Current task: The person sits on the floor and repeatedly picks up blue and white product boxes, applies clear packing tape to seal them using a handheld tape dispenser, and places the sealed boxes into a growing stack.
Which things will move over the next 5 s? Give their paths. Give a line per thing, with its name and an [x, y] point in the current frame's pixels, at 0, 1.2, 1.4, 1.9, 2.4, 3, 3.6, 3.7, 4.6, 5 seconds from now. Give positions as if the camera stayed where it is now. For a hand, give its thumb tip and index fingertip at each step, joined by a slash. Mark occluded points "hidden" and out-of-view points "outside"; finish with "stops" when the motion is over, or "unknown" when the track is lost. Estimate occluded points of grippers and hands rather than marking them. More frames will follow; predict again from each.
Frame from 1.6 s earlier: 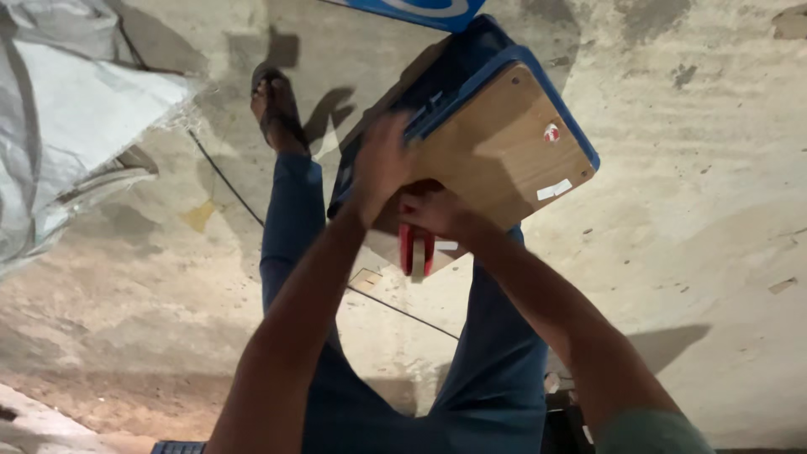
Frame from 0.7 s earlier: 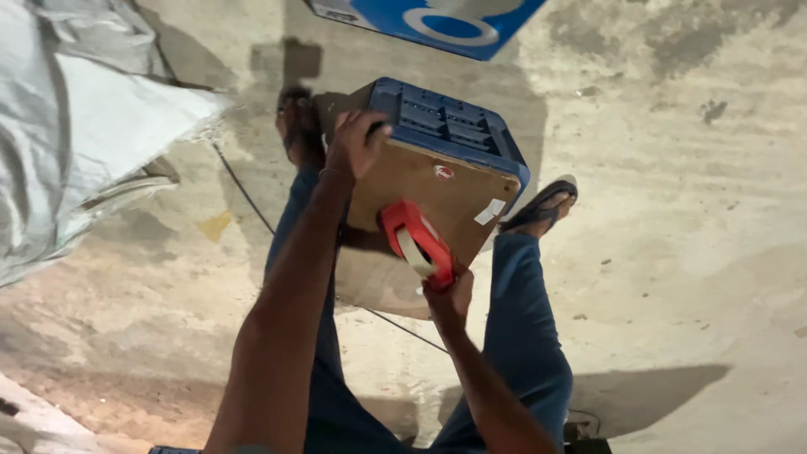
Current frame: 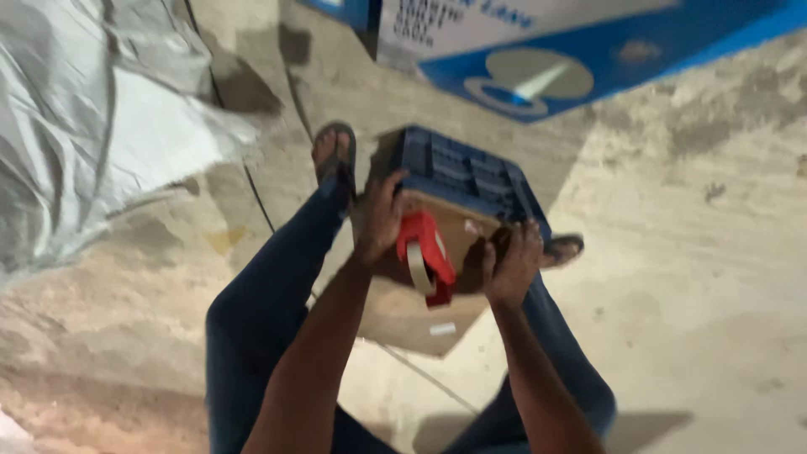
blue plastic crate with wooden top: [441, 240] [474, 269] [490, 275] [544, 305] [518, 304] stops
blue and white toilet seat box: [555, 53] [555, 53] [555, 53] [676, 115] outside [678, 404] [687, 280] [695, 305] outside outside
left hand: [401, 185]/[400, 165] [403, 188]/[405, 185] [422, 178]/[415, 167] outside [498, 197]/[497, 188] [434, 108]/[371, 100] [489, 82]/[481, 64] [525, 92]/[521, 73] [467, 89]/[446, 94] [517, 206]/[507, 170]
right hand: [487, 243]/[512, 223] [474, 225]/[492, 207] [485, 231]/[503, 215] [519, 232]/[541, 214] [639, 185]/[689, 177] [639, 159]/[640, 156] [639, 144]/[664, 129] [626, 155]/[668, 143] [793, 206]/[703, 189] [694, 261]/[720, 268]

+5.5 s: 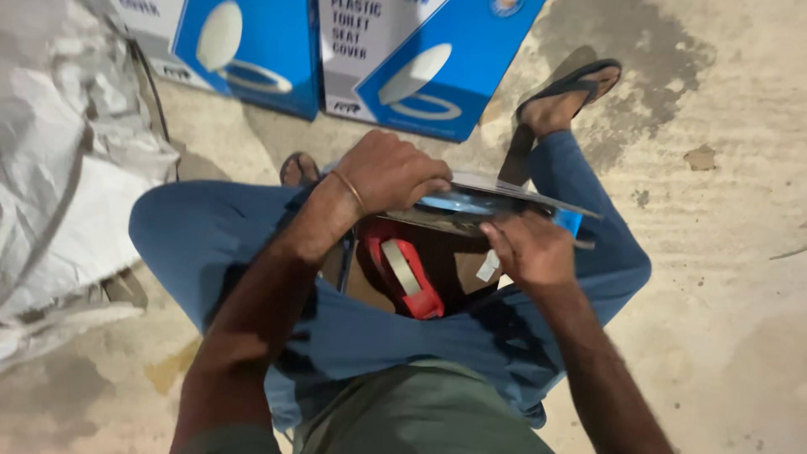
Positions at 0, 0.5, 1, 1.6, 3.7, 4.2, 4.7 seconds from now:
red tape dispenser: [409, 277] [409, 277] [409, 277] [409, 277] [406, 246] stops
blue and white toilet seat box: [467, 208] [442, 213] [449, 209] [466, 180] hidden hidden hidden
left hand: [441, 189]/[438, 183] [448, 194]/[437, 184] [448, 183]/[442, 172] [439, 182]/[451, 145] unknown
right hand: [483, 228]/[489, 221] [464, 215]/[443, 188] [436, 203]/[429, 196] [549, 181]/[598, 156] [425, 291]/[428, 238] [444, 289]/[446, 281] [481, 272]/[485, 273]

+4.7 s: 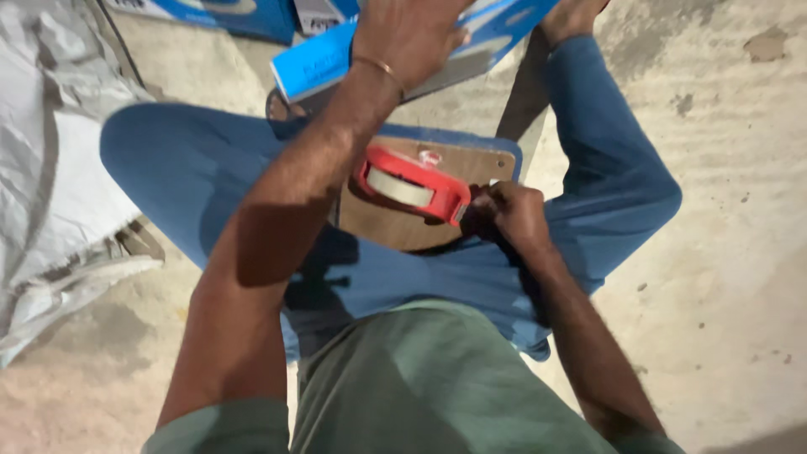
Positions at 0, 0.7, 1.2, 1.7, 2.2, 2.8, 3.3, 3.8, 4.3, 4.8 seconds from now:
blue and white toilet seat box: hidden [430, 44] [441, 27] [455, 25] [469, 22] [500, 84] outside [748, 71] stops
blue and white toilet seat box: [325, 13] [325, 13] [325, 13] [325, 13] [325, 13] [325, 13] [325, 13] outside outside outside
right hand: [487, 194]/[492, 195] [496, 39]/[509, 60] [460, 203]/[458, 186] [491, 199]/[497, 200] [409, 35]/[413, 52] [509, 91]/[509, 41] outside [658, 79]/[668, 75] outside outside

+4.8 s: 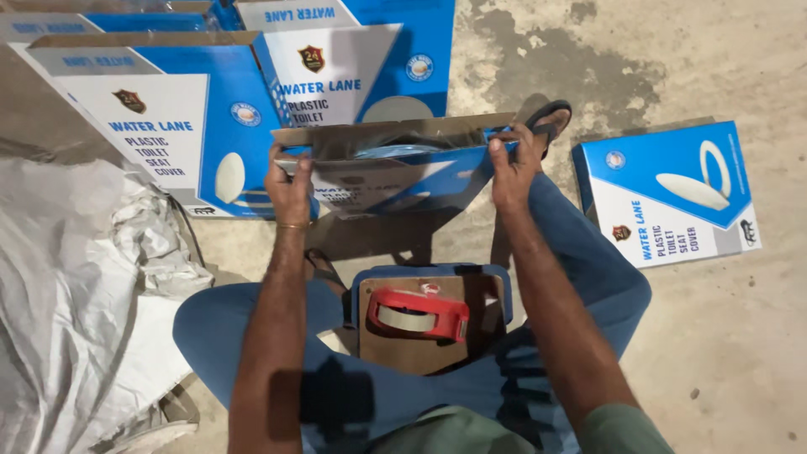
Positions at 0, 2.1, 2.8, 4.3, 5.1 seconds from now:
blue and white toilet seat box: [397, 170] hidden [381, 182] [405, 173] [777, 111]
right hand: [493, 139]/[502, 131] [475, 295]/[478, 294] [444, 207]/[453, 214] [407, 196]/[418, 181] outside

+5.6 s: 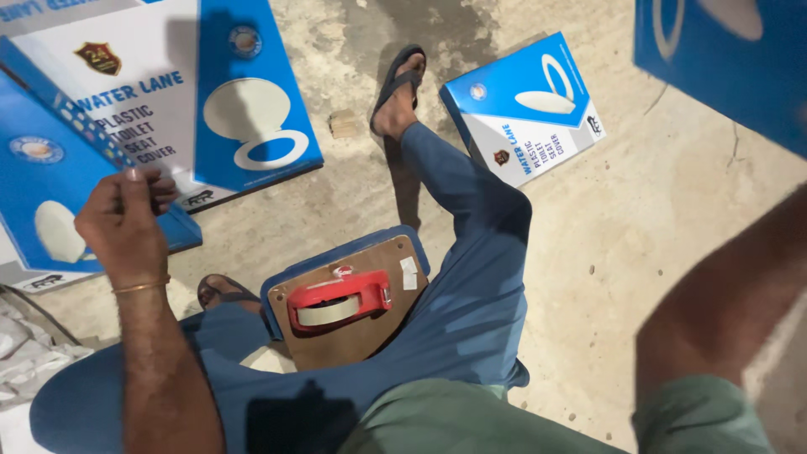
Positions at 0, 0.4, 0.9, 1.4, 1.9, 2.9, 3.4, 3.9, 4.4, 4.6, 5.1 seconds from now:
blue and white toilet seat box: [731, 63] [693, 79] [546, 104] [565, 94] [566, 117] stops
blue and white toilet seat box: [189, 98] [189, 98] [189, 98] [189, 98] [176, 16] [327, 172] [298, 165] [297, 174] [290, 169] [300, 198] [308, 196]
left hand: [134, 173]/[155, 177] [145, 170]/[162, 175] [169, 166]/[179, 170] [198, 145]/[184, 134] outside [195, 187]/[186, 184] [188, 175]/[136, 150] [202, 176]/[178, 161] [175, 200]/[139, 183] [181, 202]/[154, 187] [179, 216]/[192, 217]
right hand: [639, 30]/[673, 12] [695, 85]/[705, 89] [514, 131]/[513, 131] [520, 169]/[522, 178] [538, 150]/[543, 149] [445, 117]/[440, 118] [391, 125]/[409, 90] [401, 105]/[402, 98] [373, 138]/[391, 95] [372, 130]/[396, 86] [458, 118]/[426, 148]

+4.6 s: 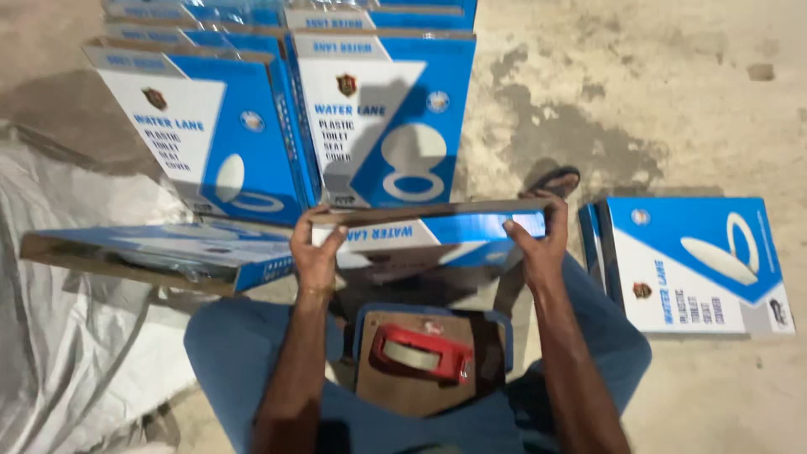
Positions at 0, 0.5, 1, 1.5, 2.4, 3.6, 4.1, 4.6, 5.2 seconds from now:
blue and white toilet seat box: [429, 242] [436, 242] [429, 239] [383, 229] [405, 215] [411, 214] [425, 218] [439, 239] [663, 192]
left hand: [345, 219]/[334, 204] [342, 228]/[348, 232] [452, 250]/[464, 210] [423, 214]/[413, 199] [431, 218]/[430, 175] [388, 254]/[370, 199] [395, 263]/[369, 203] [369, 232]/[380, 229] [328, 228]/[334, 224]
right hand: [505, 205]/[534, 176] [583, 215]/[545, 233] [555, 206]/[542, 210] [451, 352]/[444, 340] [449, 197]/[449, 207] [481, 333]/[485, 336] [393, 245]/[403, 256] [434, 248]/[420, 225] [738, 222]/[788, 192]

